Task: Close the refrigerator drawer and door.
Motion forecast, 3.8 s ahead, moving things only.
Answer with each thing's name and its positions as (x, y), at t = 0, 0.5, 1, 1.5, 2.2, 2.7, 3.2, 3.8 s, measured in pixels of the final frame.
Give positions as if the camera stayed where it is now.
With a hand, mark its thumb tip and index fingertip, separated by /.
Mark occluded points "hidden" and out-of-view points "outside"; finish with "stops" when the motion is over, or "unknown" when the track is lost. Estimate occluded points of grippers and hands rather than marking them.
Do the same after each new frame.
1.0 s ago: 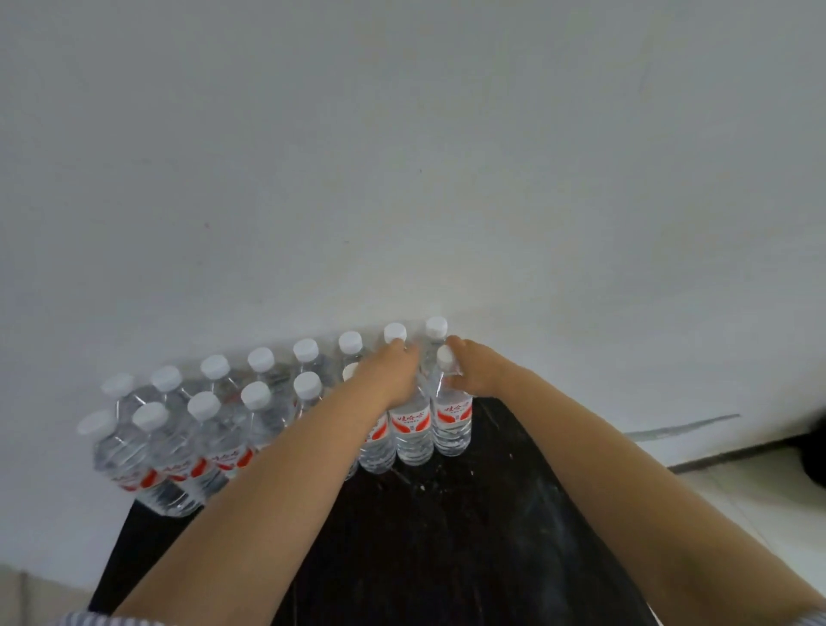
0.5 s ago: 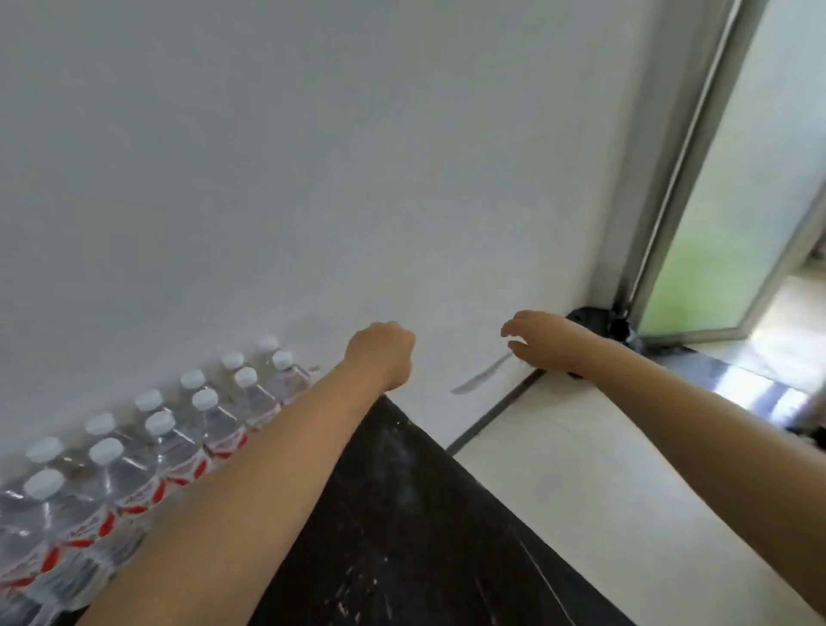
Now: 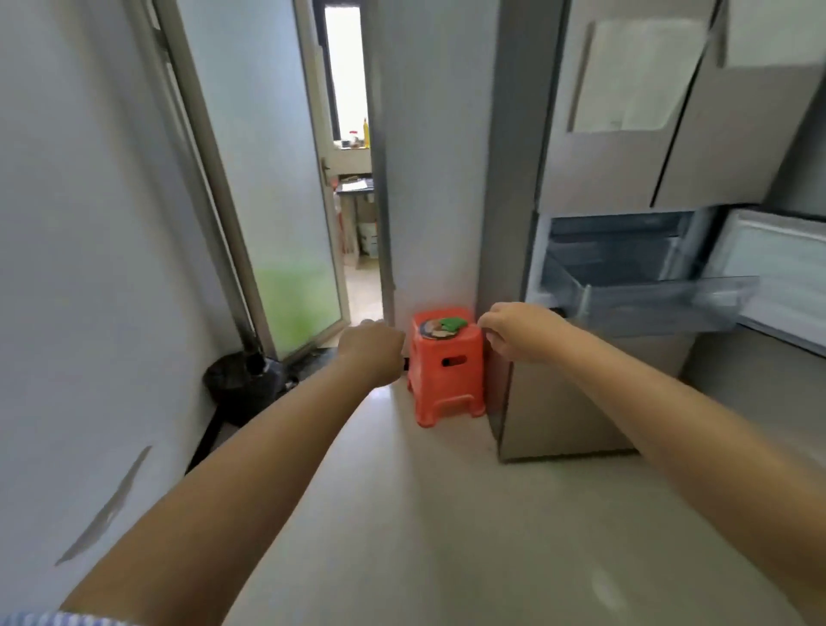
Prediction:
clear plastic refrigerator drawer: (643, 292) (643, 292) (644, 284) (617, 275) (603, 266) stops
refrigerator compartment door with white lining: (781, 279) (781, 279) (781, 279) (781, 279) (781, 279) outside outside (699, 315)
left hand: (391, 349)/(389, 341) (598, 291)/(592, 290) (607, 293)/(600, 279) (567, 272)/(573, 253) (596, 263)/(601, 242) (814, 251)/(819, 241) outside (757, 272)/(732, 268)
right hand: (488, 328)/(476, 328) (676, 302)/(677, 301) (629, 289)/(646, 289) (607, 275)/(607, 272) (656, 262)/(657, 253) outside outside (796, 274)/(766, 259)

